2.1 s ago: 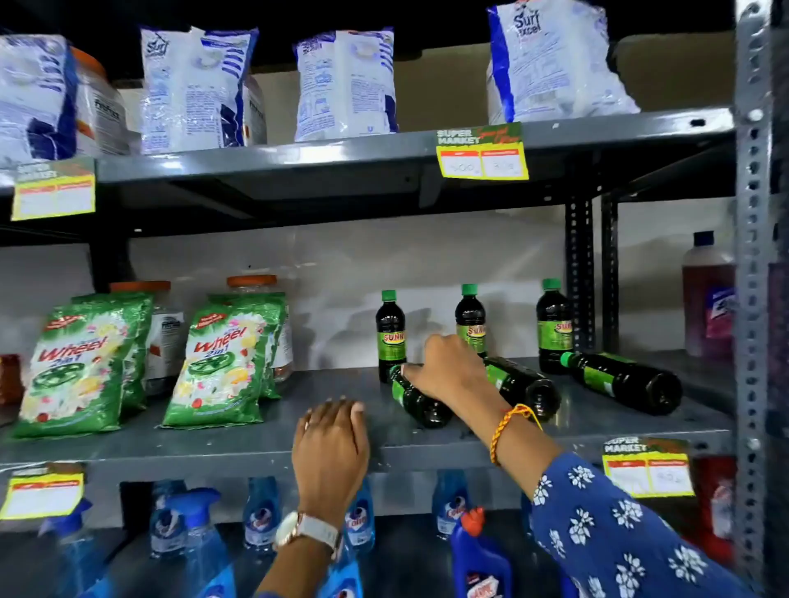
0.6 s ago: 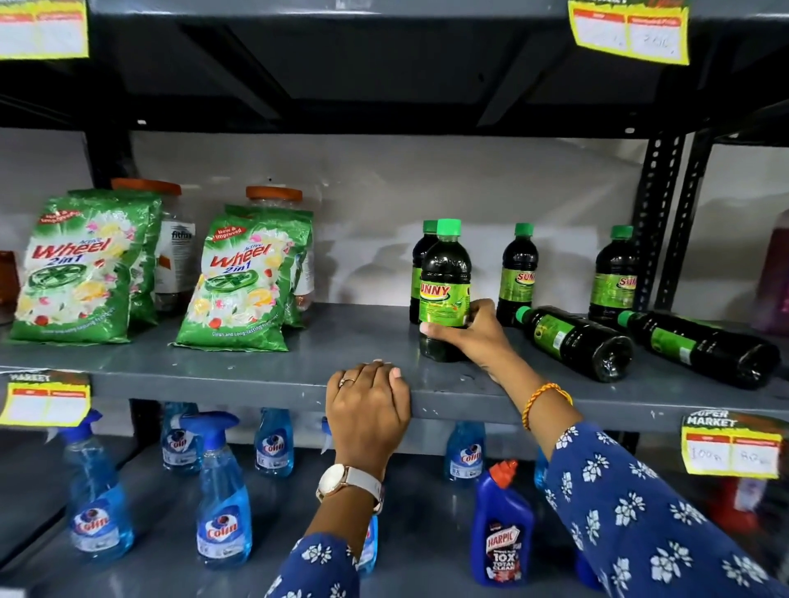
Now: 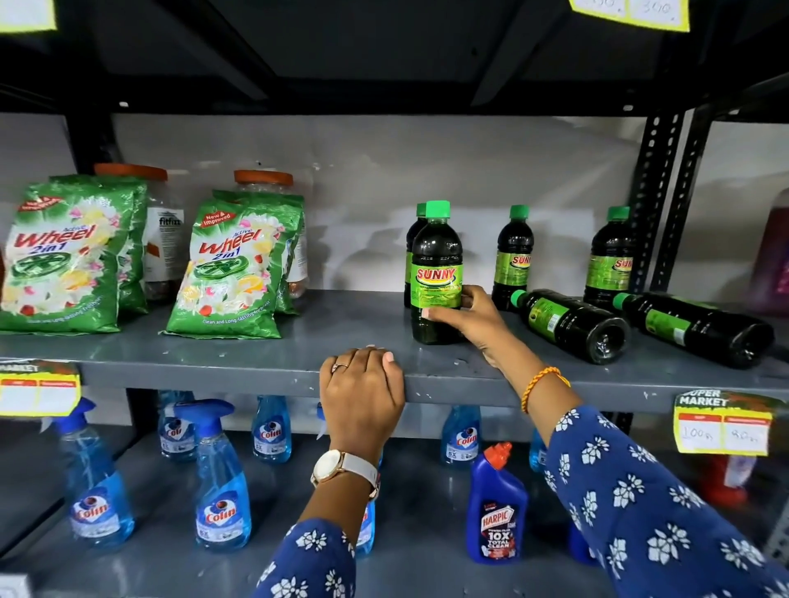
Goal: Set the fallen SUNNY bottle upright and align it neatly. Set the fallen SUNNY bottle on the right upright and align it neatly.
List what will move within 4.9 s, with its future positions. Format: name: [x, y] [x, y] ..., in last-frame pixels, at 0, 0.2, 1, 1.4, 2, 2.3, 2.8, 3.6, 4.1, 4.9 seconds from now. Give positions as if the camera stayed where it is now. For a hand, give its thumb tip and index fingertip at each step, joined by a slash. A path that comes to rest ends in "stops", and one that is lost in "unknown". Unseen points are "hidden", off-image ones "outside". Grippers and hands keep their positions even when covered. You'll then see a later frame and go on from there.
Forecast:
dark SUNNY bottle with green cap: [571, 324] [571, 324] [571, 324] [571, 323] [551, 279] [549, 279] [550, 280] [568, 287] [584, 293] [589, 294]
left hand: [382, 355]/[382, 367] [383, 355]/[383, 372] [385, 358]/[382, 370] [543, 364]/[529, 361] [544, 363]/[531, 364] [544, 363]/[531, 366] [543, 365]/[530, 365] [545, 367]/[531, 371] [545, 368]/[530, 374] [728, 388]/[698, 391]
right hand: [423, 313]/[444, 293] [424, 319]/[436, 303] [425, 331]/[436, 312] [540, 314]/[553, 299] [540, 287]/[559, 271] [523, 311]/[561, 293] [537, 308]/[559, 292] [552, 323]/[555, 305] [562, 332]/[568, 318] [676, 309]/[694, 304]

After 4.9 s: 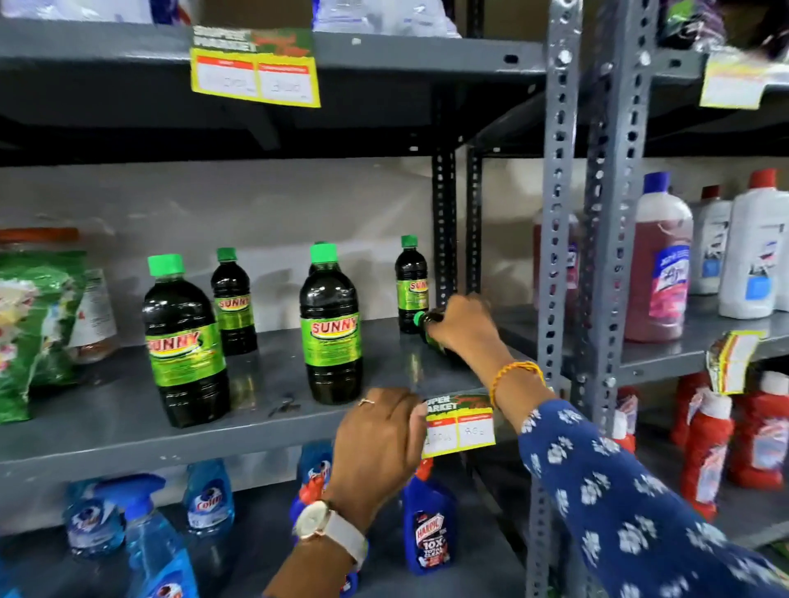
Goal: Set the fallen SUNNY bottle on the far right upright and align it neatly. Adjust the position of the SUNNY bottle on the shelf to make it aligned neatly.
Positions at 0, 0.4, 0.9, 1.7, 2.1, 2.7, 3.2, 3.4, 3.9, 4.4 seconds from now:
dark SUNNY bottle with green cap: [451, 335] [441, 320] [435, 303] [437, 301] [436, 300] [443, 304] [452, 311] stops
left hand: [419, 400]/[418, 403] [429, 365]/[419, 404] [432, 367]/[428, 399] [431, 371]/[429, 401] [431, 371]/[432, 399] [432, 373]/[429, 392] [433, 376]/[431, 395] [432, 378]/[431, 397] [428, 375]/[427, 350] [237, 377]/[169, 368]
right hand: [428, 327]/[447, 319] [444, 334]/[453, 315] [430, 317]/[445, 306] [422, 333]/[455, 310] [429, 334]/[446, 311] [435, 348]/[442, 323] [447, 358]/[454, 330] [446, 357]/[456, 330] [444, 352]/[473, 315] [299, 389]/[323, 350]

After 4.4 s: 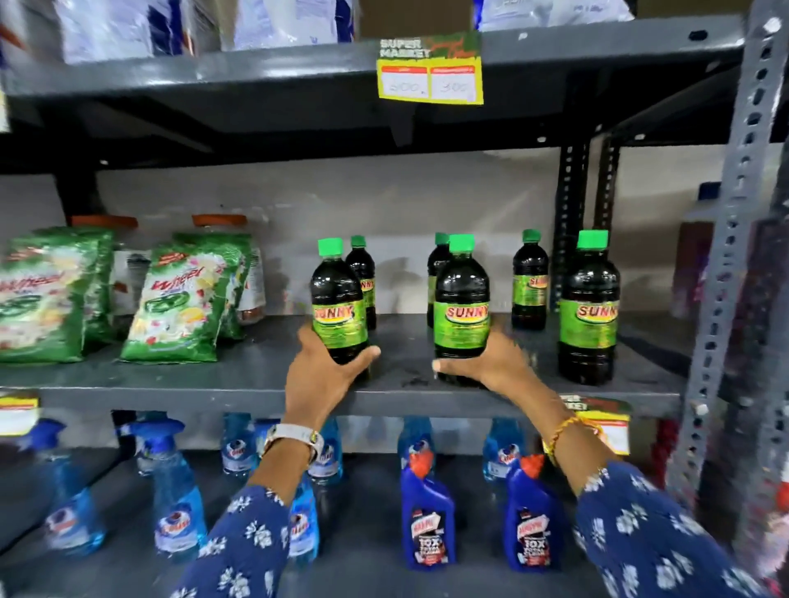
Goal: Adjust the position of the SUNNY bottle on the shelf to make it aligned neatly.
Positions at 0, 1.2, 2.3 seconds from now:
left hand: [377, 348]/[322, 334] [491, 338]/[419, 287] [492, 347]/[439, 338]
right hand: [430, 366]/[448, 334] [580, 301]/[627, 279] [555, 360]/[569, 334]

